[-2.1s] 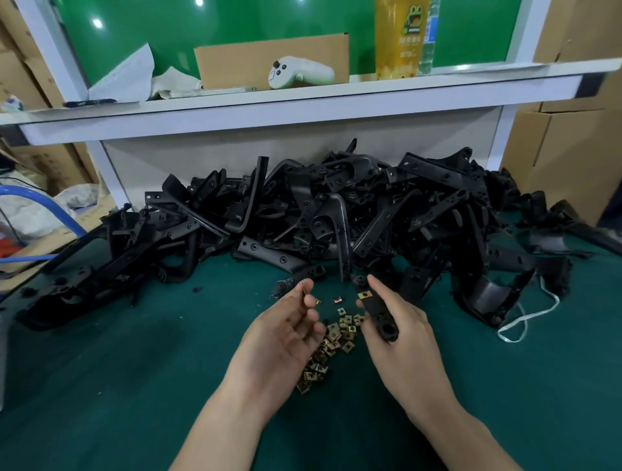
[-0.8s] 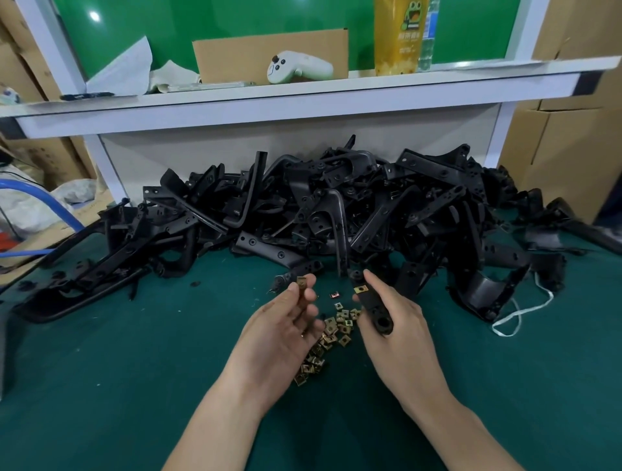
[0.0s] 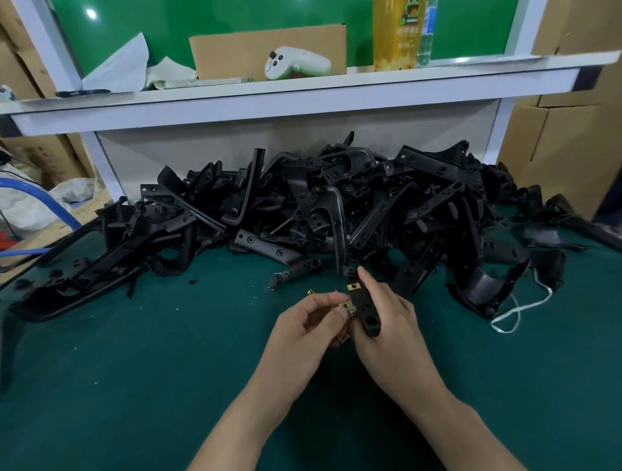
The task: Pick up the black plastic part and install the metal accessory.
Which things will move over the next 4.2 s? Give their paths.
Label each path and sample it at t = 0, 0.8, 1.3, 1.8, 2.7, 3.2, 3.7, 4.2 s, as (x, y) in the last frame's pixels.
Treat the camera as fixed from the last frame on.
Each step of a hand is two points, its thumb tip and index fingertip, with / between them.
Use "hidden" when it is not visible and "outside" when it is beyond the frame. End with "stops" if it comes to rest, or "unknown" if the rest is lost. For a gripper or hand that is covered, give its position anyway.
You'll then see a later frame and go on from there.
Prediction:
small brass clip: (348, 307) (355, 310) stops
left hand: (344, 309)/(353, 300) (351, 314)/(357, 307) (353, 315)/(354, 304) (350, 310)/(359, 306) (350, 313)/(361, 310) (350, 315)/(351, 317) (350, 318)/(348, 322) (346, 313)/(347, 310)
right hand: (350, 313)/(361, 265) (353, 315)/(364, 262) (357, 318)/(363, 264) (356, 320)/(360, 263) (356, 322)/(356, 265) (357, 328)/(354, 267) (358, 330)/(349, 269) (349, 328)/(353, 268)

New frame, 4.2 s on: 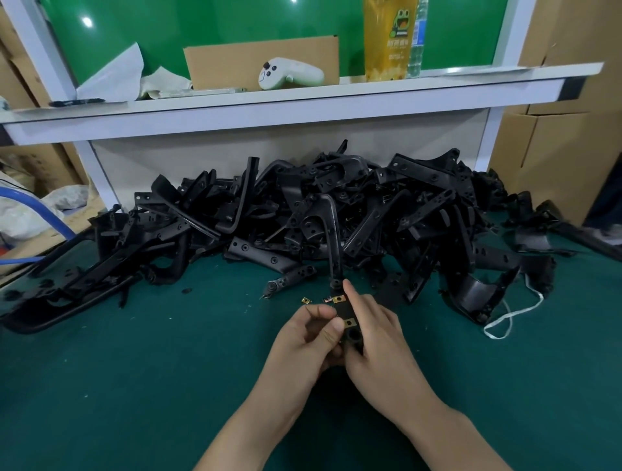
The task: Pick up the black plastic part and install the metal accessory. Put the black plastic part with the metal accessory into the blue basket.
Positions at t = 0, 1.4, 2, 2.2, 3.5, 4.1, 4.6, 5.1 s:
black plastic bracket: (346, 312) (347, 315) (346, 312) (347, 315) (347, 318) (347, 321) (366, 327) hidden
small brass clip: (350, 322) (337, 322) (336, 320) (336, 323) (332, 324) (333, 331) hidden hidden
left hand: (339, 321)/(340, 318) (350, 335)/(338, 324) (347, 334)/(336, 320) (349, 335)/(334, 322) (344, 340)/(333, 324) (350, 341)/(340, 331) (347, 337)/(357, 344) unknown
right hand: (343, 336)/(346, 276) (356, 320)/(343, 304) (356, 318)/(343, 287) (367, 321)/(347, 304) (364, 327)/(348, 304) (357, 317)/(387, 264) (367, 307)/(364, 287) outside

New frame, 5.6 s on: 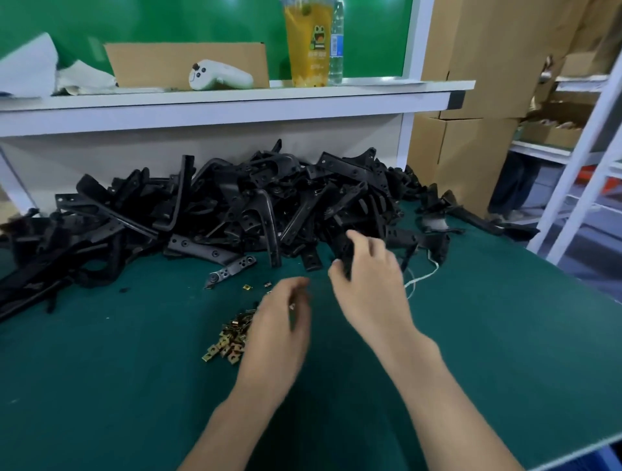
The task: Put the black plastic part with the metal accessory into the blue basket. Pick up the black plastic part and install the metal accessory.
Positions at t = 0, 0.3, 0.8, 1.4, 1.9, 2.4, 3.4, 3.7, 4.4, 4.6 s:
black plastic bracket: (266, 209) (266, 209) (264, 209) (272, 211) (311, 236) (315, 246) (280, 297) (271, 296) (272, 299) (269, 301)
small brass clip: hidden hidden hidden hidden hidden (233, 291) (233, 278) (257, 288) stops
left hand: (303, 299)/(310, 282) (265, 324)/(244, 297) (265, 322)/(261, 307) (252, 307)/(257, 304) (243, 306)/(248, 309) (222, 291)/(234, 282) (226, 283)/(235, 273) (251, 293)/(261, 282) stops
right hand: (339, 257)/(352, 227) (272, 304)/(274, 277) (266, 262)/(273, 240) (264, 253)/(274, 238) (287, 275)/(284, 274) (302, 276)/(305, 282) (280, 316)/(280, 278) (276, 288)/(260, 286) (270, 310)/(278, 309) (266, 313)/(274, 313)

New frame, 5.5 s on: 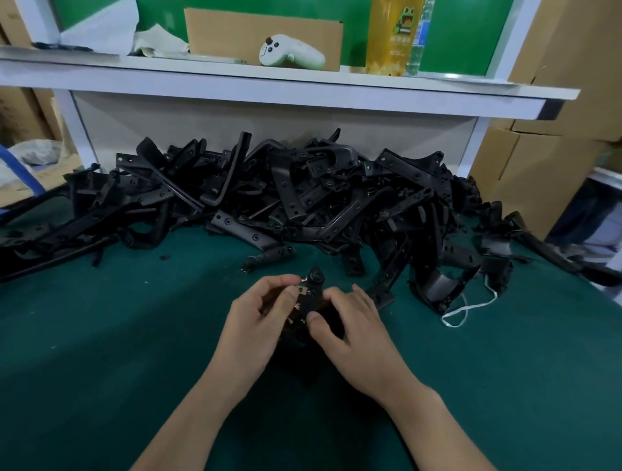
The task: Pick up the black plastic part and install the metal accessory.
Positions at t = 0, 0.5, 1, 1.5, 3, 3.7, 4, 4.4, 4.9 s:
small brass clip: (302, 290) (307, 289) (303, 290) (301, 287) (302, 289) (304, 290) (308, 293) (309, 286) (321, 281)
left hand: (292, 287)/(303, 281) (295, 286)/(304, 277) (295, 288)/(300, 287) (295, 286)/(302, 280) (300, 293)/(305, 284) (302, 296)/(305, 285) (302, 298)/(309, 291) (291, 292)/(302, 281) (293, 321)/(292, 305)
right hand: (308, 313)/(317, 314) (313, 312)/(321, 312) (307, 317)/(320, 324) (298, 319)/(309, 322) (305, 306)/(307, 324) (305, 303)/(305, 321) (309, 304)/(305, 318) (304, 300)/(301, 319) (318, 296)/(327, 319)

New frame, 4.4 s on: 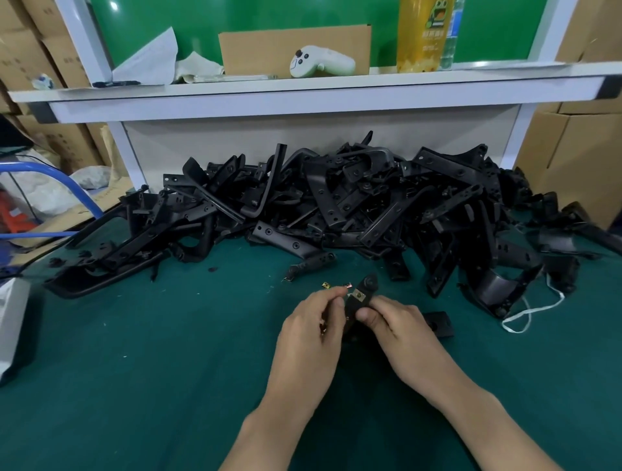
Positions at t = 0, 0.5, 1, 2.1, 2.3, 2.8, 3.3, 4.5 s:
black plastic bracket: (354, 307) (359, 303) (362, 303) (358, 301) (358, 301) (366, 300) stops
small brass clip: (359, 294) (368, 288) (371, 289) stops
small brass clip: hidden hidden hidden hidden hidden hidden (334, 295) (303, 282)
left hand: (340, 300)/(351, 289) (342, 330)/(339, 313) (345, 328)/(340, 317) (342, 326)/(338, 306) (343, 325)/(336, 315) (341, 317)/(338, 308) (329, 294)/(350, 290) (302, 277)/(323, 285)
right hand: (354, 308)/(353, 328) (367, 303)/(378, 327) (370, 307)/(382, 330) (369, 303)/(379, 328) (369, 300)/(377, 327) (376, 298)/(380, 324) (373, 300)/(375, 320) (374, 301)/(379, 324)

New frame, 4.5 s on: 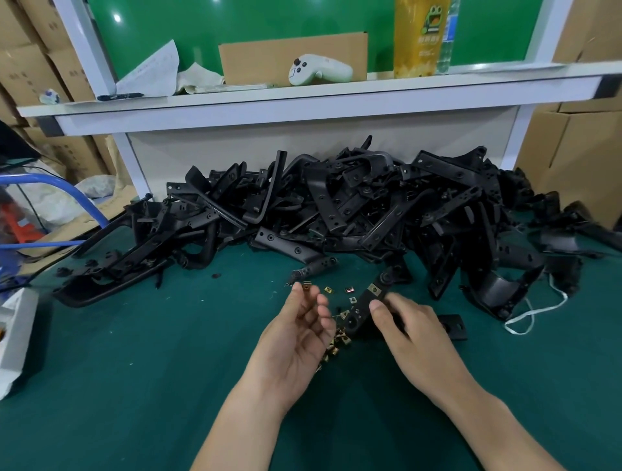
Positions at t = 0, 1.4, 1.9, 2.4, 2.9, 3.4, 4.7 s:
small brass clip: (305, 287) (347, 308) (347, 308) (347, 308) (350, 307) (359, 311) (364, 312)
left hand: (303, 282)/(324, 290) (340, 306)/(354, 296) (340, 302)/(355, 293) (344, 302)/(347, 297) (344, 303)/(349, 300) (365, 321)/(359, 304) (370, 331)/(360, 315)
right hand: (376, 305)/(381, 328) (371, 305)/(374, 328) (371, 306)/(375, 327) (372, 309)/(372, 326) (372, 305)/(384, 328) (376, 304)/(378, 321) (390, 298)/(382, 323)

